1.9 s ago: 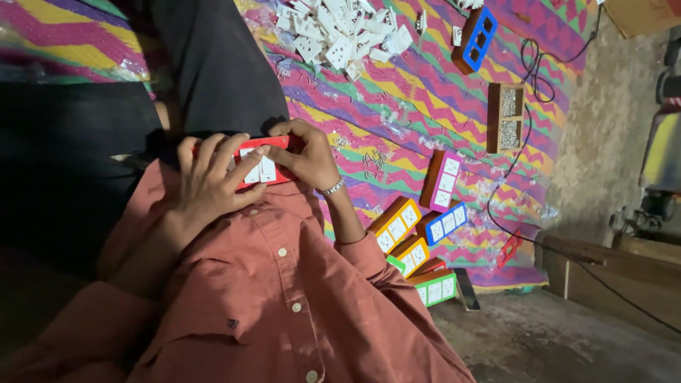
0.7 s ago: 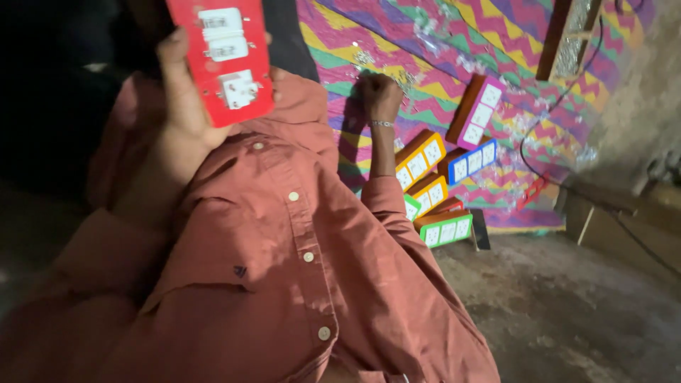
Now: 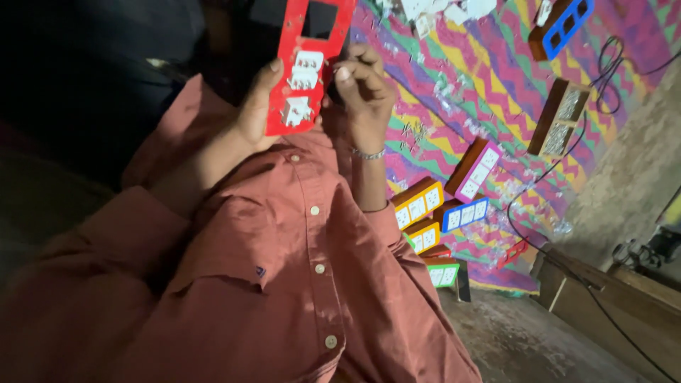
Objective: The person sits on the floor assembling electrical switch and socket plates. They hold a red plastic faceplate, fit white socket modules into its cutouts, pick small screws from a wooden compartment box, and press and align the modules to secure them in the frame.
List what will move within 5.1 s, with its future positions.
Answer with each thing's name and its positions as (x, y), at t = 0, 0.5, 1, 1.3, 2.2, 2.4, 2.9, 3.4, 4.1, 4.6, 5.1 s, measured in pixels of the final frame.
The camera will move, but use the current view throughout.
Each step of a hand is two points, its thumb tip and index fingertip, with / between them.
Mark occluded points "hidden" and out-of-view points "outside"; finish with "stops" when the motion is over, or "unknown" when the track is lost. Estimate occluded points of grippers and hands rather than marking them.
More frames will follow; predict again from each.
red faceplate with white modules: (309, 66) (312, 59) (303, 63) (293, 60) (295, 62) (292, 60) (289, 64) (292, 57) (280, 78) (286, 86) (295, 84)
left hand: (273, 60)/(317, 69) (280, 59)/(316, 58) (273, 60)/(310, 58) (260, 54)/(304, 50) (260, 51)/(301, 54) (260, 49)/(303, 57) (254, 55)/(298, 50) (258, 45)/(303, 59) (271, 67)/(292, 61) (274, 114)/(272, 65) (288, 109)/(289, 67)
right hand: (343, 74)/(340, 70) (336, 63)/(335, 62) (322, 64)/(333, 66) (318, 74)/(319, 55) (343, 93)/(321, 67) (342, 93)/(322, 64) (324, 85)/(311, 43) (336, 85)/(315, 51) (379, 115)/(355, 98) (401, 128)/(414, 120) (413, 125)/(414, 125)

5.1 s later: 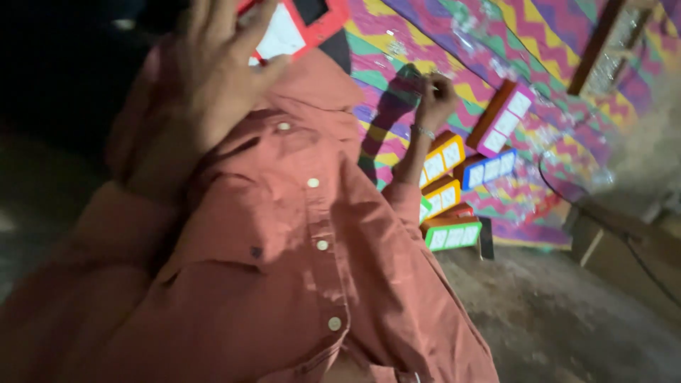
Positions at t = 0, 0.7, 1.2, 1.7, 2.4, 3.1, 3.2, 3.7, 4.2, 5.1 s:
red faceplate with white modules: (279, 30) (283, 28) (285, 31) (288, 37) (291, 43) (286, 39) (284, 39) (274, 36) (276, 42) (290, 8)
left hand: (276, 61)/(267, 8) (282, 52)/outside (284, 57)/(276, 2) (292, 62)/(277, 3) (297, 68)/(283, 11) (292, 57)/(283, 14) (290, 59)/(281, 17) (278, 61)/(262, 0) (277, 78)/outside (296, 34)/outside
right hand: (427, 69)/(430, 70) (307, 64)/(311, 58) (304, 60)/(306, 53) (300, 63)/(351, 3) (300, 65)/(336, 16) (295, 61)/(330, 14) (294, 62)/(329, 14) (289, 70)/(322, 12) (286, 65)/(319, 15) (324, 43)/(329, 8)

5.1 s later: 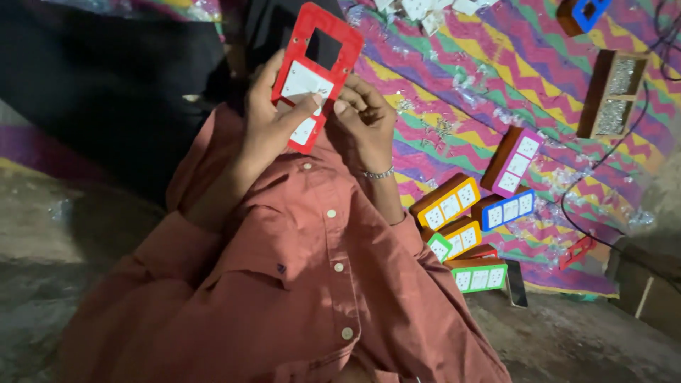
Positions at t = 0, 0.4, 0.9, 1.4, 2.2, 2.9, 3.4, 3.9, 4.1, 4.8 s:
red faceplate with white modules: (312, 79) (308, 95) (307, 103) (308, 100) (197, 114) (251, 99) (296, 98) (298, 110) (287, 106) (312, 119)
left hand: (317, 97)/(295, 50) (316, 108)/(305, 81) (325, 120)/(310, 98) (310, 104)/(305, 90) (236, 105)/(209, 81) (246, 92)/(244, 71) (310, 113)/(291, 69) (307, 116)/(294, 87) (279, 90)/(278, 87) (324, 148)/(324, 112)
right hand: (339, 103)/(343, 77) (326, 111)/(335, 81) (326, 119)/(329, 95) (348, 110)/(348, 96) (468, 149)/(457, 150) (427, 134)/(432, 132) (434, 122)/(427, 123) (426, 112)/(423, 107) (420, 123)/(428, 114) (318, 131)/(320, 114)

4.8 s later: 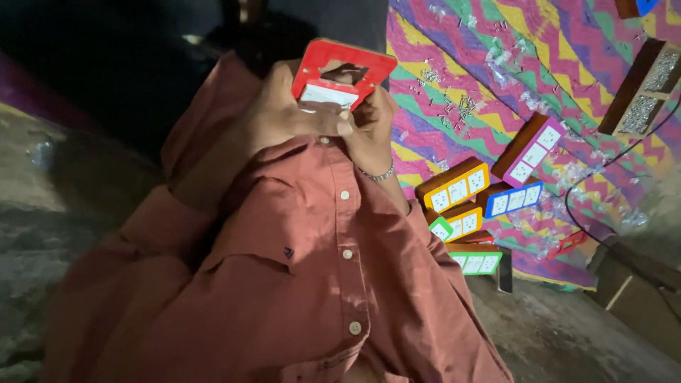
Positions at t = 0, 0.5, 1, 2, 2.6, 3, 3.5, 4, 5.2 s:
red faceplate with white modules: (334, 87) (337, 89) (346, 216) (349, 242) (349, 242) (346, 240) (349, 242) (354, 242) (382, 163)
left hand: (345, 124)/(348, 82) (351, 122)/(357, 89) (359, 210)/(358, 185) (357, 222)/(357, 238) (368, 238)/(356, 240) (368, 234)/(355, 230) (372, 237)/(344, 234) (371, 239)/(355, 231) (361, 227)/(342, 133)
right hand: (339, 102)/(342, 81) (346, 109)/(349, 89) (361, 178)/(375, 160) (381, 245)/(392, 242) (381, 245)/(388, 237) (382, 238)/(385, 231) (383, 243)/(387, 232) (393, 242)/(392, 226) (352, 204)/(376, 187)

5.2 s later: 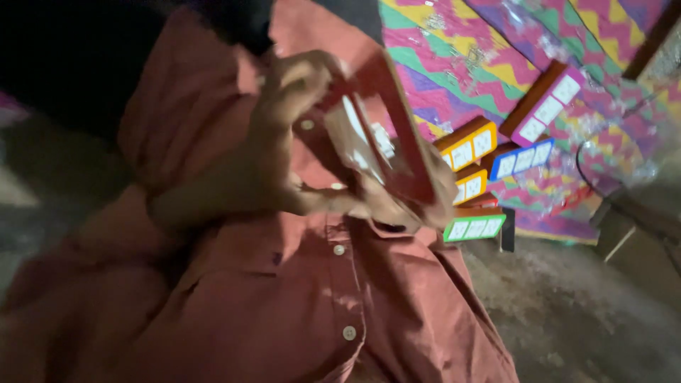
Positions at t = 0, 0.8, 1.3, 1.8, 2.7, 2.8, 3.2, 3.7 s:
red faceplate with white modules: (378, 144) outside (343, 22) (355, 22) (356, 31) stops
left hand: (356, 219)/(326, 112) outside (328, 19)/(336, 13) (333, 21)/(338, 13) (346, 29)/(358, 13) (346, 30)/(357, 14) (348, 29)/(358, 21) (348, 29)/(360, 20)
right hand: (344, 192)/(371, 172) (422, 7)/(431, 4) (443, 20)/(449, 15) (385, 30)/(387, 28) (360, 24)/(366, 7) (361, 24)/(366, 6) (360, 24)/(361, 7) (362, 21)/(367, 10)

